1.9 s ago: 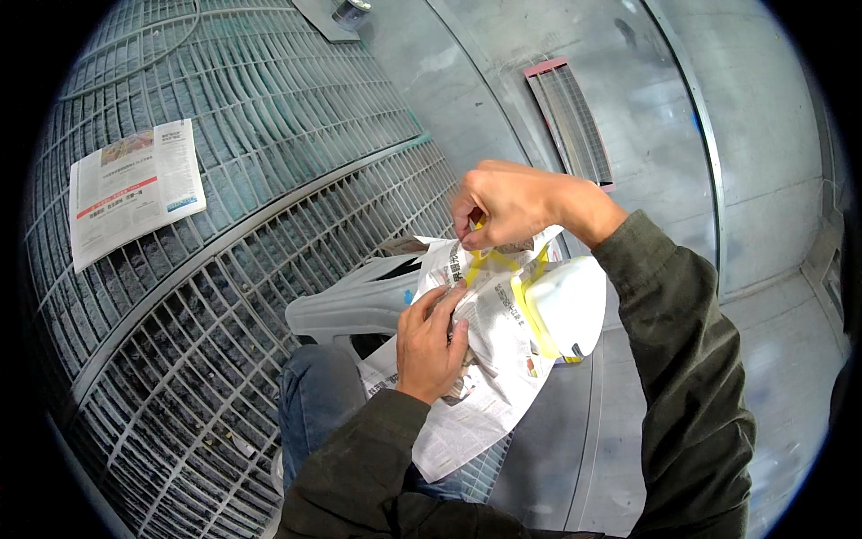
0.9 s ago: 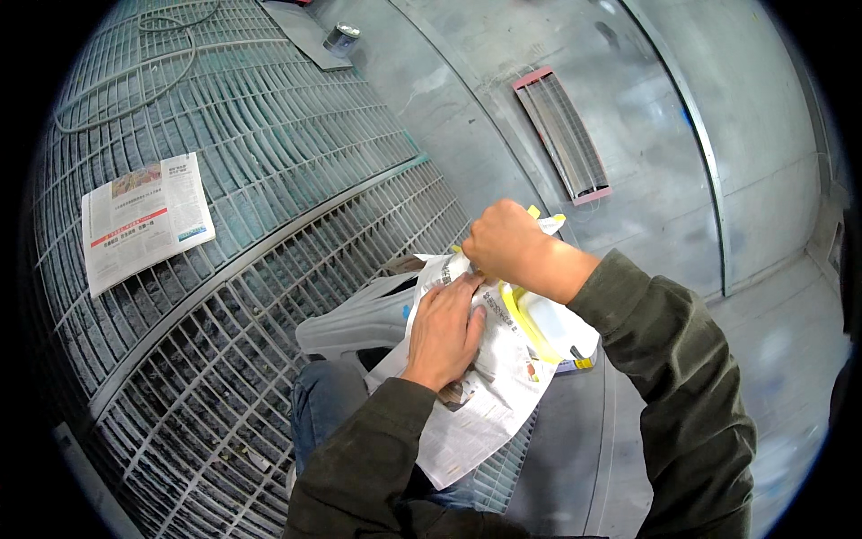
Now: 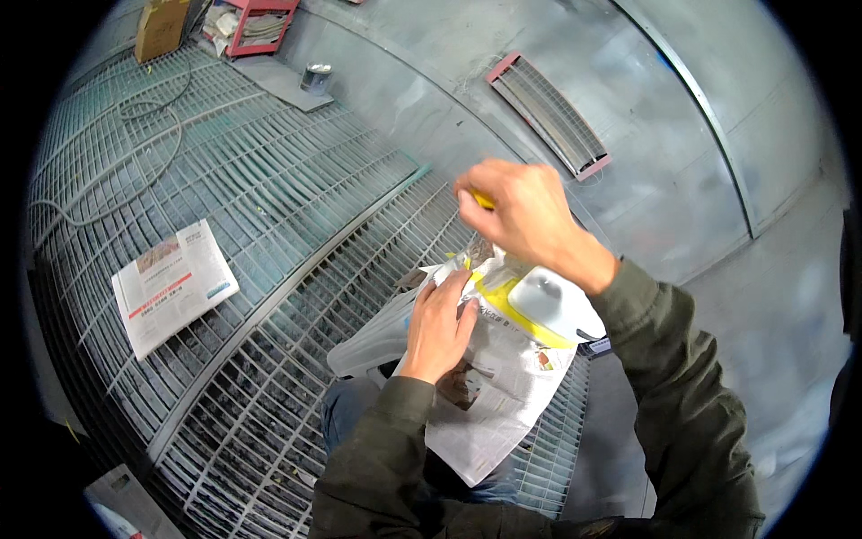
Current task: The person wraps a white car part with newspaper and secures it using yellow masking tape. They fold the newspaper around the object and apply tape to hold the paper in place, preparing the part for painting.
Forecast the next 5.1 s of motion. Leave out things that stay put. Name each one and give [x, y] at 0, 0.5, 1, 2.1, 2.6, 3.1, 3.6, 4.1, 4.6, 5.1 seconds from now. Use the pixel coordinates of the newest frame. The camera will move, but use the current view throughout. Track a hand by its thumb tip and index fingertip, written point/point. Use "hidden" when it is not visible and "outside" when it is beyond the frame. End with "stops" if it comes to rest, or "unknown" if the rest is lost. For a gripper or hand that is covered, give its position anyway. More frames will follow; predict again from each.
yellow masking tape roll: [483, 201] [614, 346] [497, 431] [480, 426] [478, 443] [460, 435] [483, 428] [476, 432] [469, 437] [462, 441]
newspaper wrapping edged with yellow tape: [498, 371] [519, 378] [555, 386] [513, 383] [520, 395] [518, 396] [509, 380] [515, 383] [523, 374] [524, 376]
left hand: [472, 304]/[467, 274] [429, 362]/[417, 331] [488, 438]/[452, 396] [423, 420]/[415, 412] [428, 408]/[430, 409] [447, 425]/[446, 423] [412, 395]/[412, 394] [421, 401]/[411, 390] [432, 415]/[417, 402] [454, 425]/[427, 410]
right hand: [470, 200]/[474, 197] [606, 350]/[598, 332] [478, 440]/[481, 419] [458, 444]/[458, 422] [487, 445]/[480, 423] [464, 443]/[462, 428] [479, 428]/[476, 427] [476, 428]/[473, 426] [469, 427]/[470, 429] [464, 417]/[455, 420]

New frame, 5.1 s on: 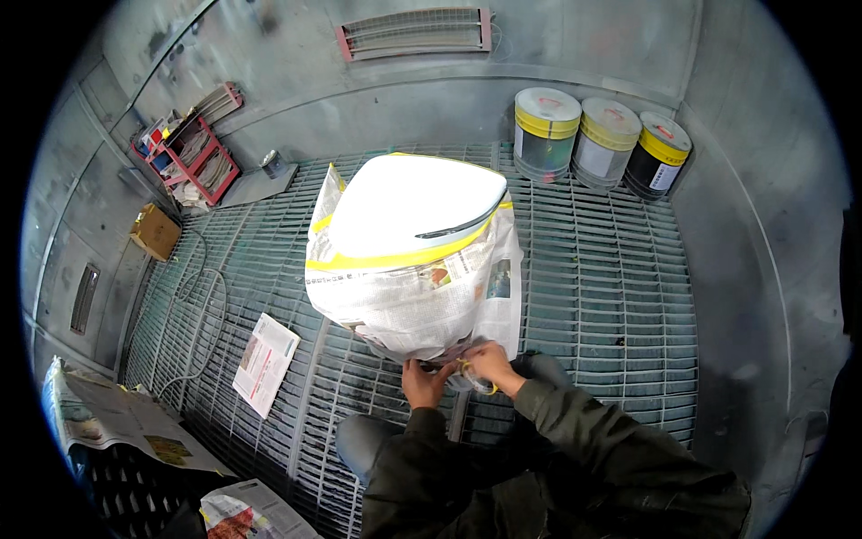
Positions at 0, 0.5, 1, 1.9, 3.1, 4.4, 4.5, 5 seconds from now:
yellow masking tape roll: [478, 376] [521, 398] [527, 398] [522, 404] [498, 405] [522, 348] [535, 333] [529, 191]
newspaper wrapping edged with yellow tape: [418, 307] [418, 305] [418, 305] [418, 305] [463, 294] [443, 295] [441, 297] [465, 312]
left hand: [453, 365]/[426, 360] [441, 378]/[412, 367] [366, 284]/[339, 264] [474, 289]/[463, 266] [436, 256]/[428, 254] [390, 280]/[383, 261] [393, 276]/[389, 260] [471, 226]/[474, 183]
right hand: [467, 353]/[465, 358] [513, 379]/[507, 386] [522, 381]/[514, 386] [518, 386]/[509, 391] [493, 389]/[485, 396] [523, 343]/[517, 326] [532, 325]/[528, 308] [497, 220]/[500, 189]

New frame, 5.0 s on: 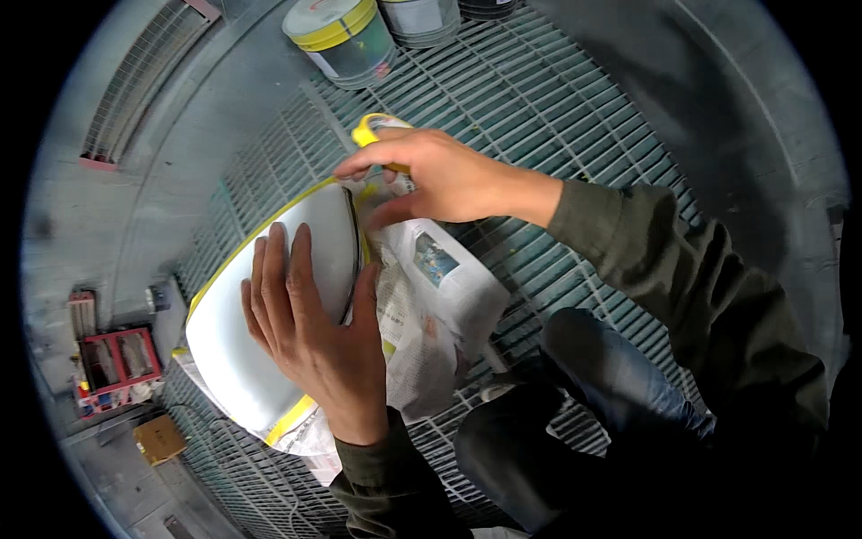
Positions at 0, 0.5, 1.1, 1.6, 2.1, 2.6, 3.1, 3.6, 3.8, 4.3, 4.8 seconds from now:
yellow masking tape roll: [385, 141] [325, 171] [345, 114] [448, 192] [409, 171] hidden hidden hidden hidden hidden [377, 111]
left hand: [354, 270]/[303, 229] [361, 257]/[296, 240] [360, 244]/[292, 231] [466, 238]/[435, 247] [418, 250]/[411, 257] [363, 254]/[363, 268] [359, 263]/[365, 282] [341, 206]/[271, 201] [350, 213]/[285, 196] [350, 217]/[295, 194] [347, 221]/[306, 201]
right hand: [376, 220]/[345, 175] [361, 238]/[334, 208] [366, 146]/[358, 151] [463, 184]/[416, 202] [437, 180]/[413, 195] [390, 175]/[384, 171] [389, 175]/[385, 168] [382, 173]/[382, 162] [378, 170]/[380, 159] [370, 180]/[374, 160] [371, 134]/[367, 138]

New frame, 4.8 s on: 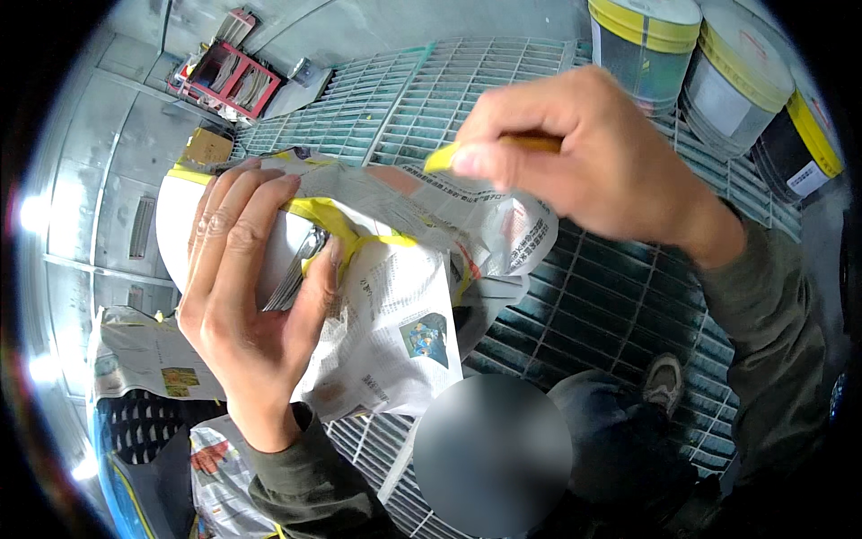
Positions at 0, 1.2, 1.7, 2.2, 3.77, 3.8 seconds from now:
yellow masking tape roll: [519, 146] [435, 125] hidden hidden [500, 250] [493, 260]
left hand: [325, 242]/[288, 181] [339, 279]/[331, 285] [334, 267]/[332, 291] [336, 232]/[238, 192] [294, 337]/[218, 343] [325, 344]/[254, 339]
right hand: [465, 169]/[471, 165] [418, 221]/[373, 184] [373, 236]/[345, 204] [395, 223]/[383, 199] [489, 276]/[421, 198] [487, 292]/[411, 216]

